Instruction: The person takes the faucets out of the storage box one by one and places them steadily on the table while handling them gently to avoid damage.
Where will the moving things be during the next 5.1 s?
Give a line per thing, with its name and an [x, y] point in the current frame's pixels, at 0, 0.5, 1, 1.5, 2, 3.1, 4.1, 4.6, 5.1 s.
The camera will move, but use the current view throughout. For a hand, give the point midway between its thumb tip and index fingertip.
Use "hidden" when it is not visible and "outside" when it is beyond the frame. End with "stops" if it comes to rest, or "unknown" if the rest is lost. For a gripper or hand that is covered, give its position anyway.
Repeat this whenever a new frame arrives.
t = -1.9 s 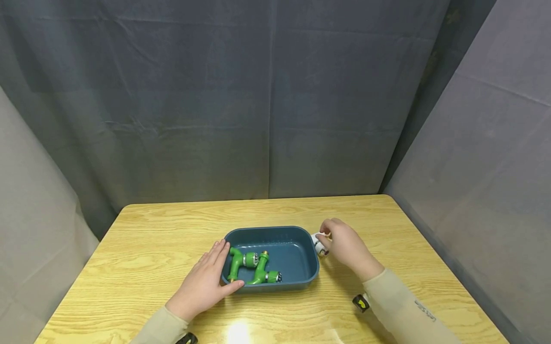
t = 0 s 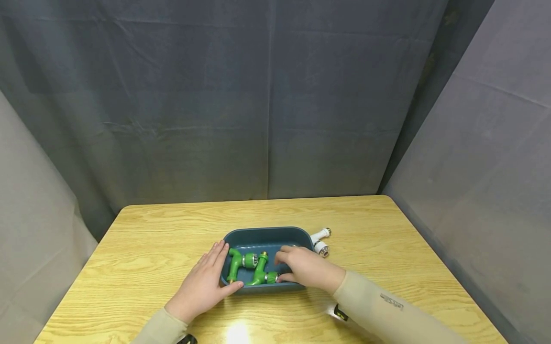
green faucet: [262, 273] [262, 273] [262, 273] [262, 272] [262, 272] [265, 270] [269, 261] [271, 257] [278, 249]
right hand: [284, 271] [282, 272] [282, 274] [284, 273] [283, 274] [285, 267] [283, 255] [286, 250] [293, 246]

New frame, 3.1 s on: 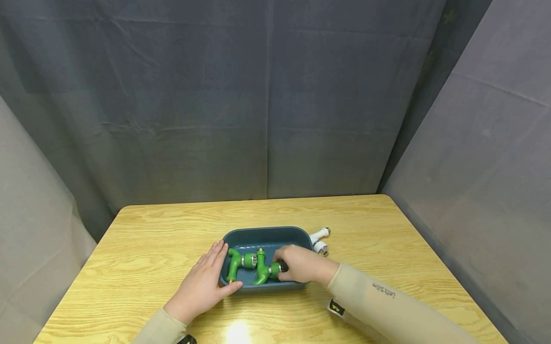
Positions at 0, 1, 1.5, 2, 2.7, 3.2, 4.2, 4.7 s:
green faucet: [264, 269] [268, 261] [271, 256] [277, 249] [289, 244] [299, 238] [324, 228] hidden
right hand: [284, 267] [283, 254] [285, 250] [292, 246] [303, 240] [315, 236] [340, 227] unknown

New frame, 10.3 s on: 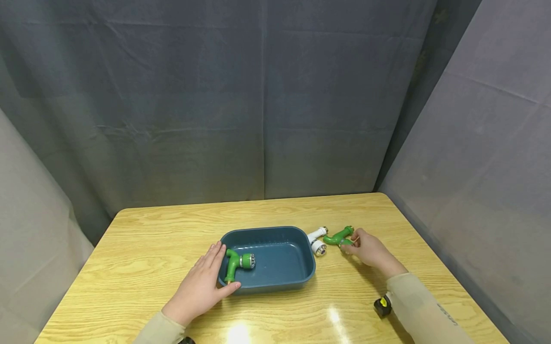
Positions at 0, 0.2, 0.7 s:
right hand: [353, 242] [354, 238] [350, 231]

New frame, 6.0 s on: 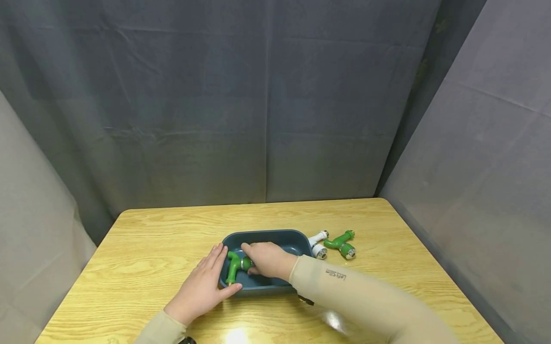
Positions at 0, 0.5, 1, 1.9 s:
green faucet: [238, 266] [238, 265] [239, 261] [254, 245]
right hand: [256, 263] [255, 262] [255, 255] [267, 239]

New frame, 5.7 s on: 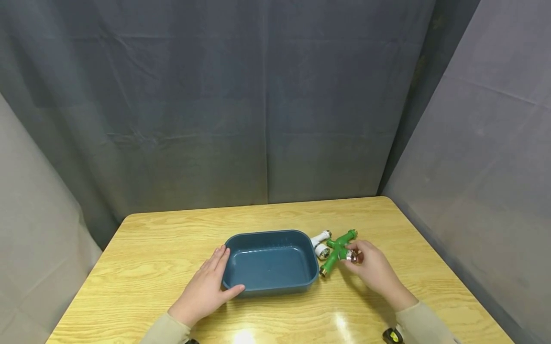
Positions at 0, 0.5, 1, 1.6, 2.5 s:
green faucet: [337, 256] [338, 260] [337, 263] [339, 266] [338, 268]
right hand: [350, 253] [352, 257] [352, 259] [353, 267] [354, 274]

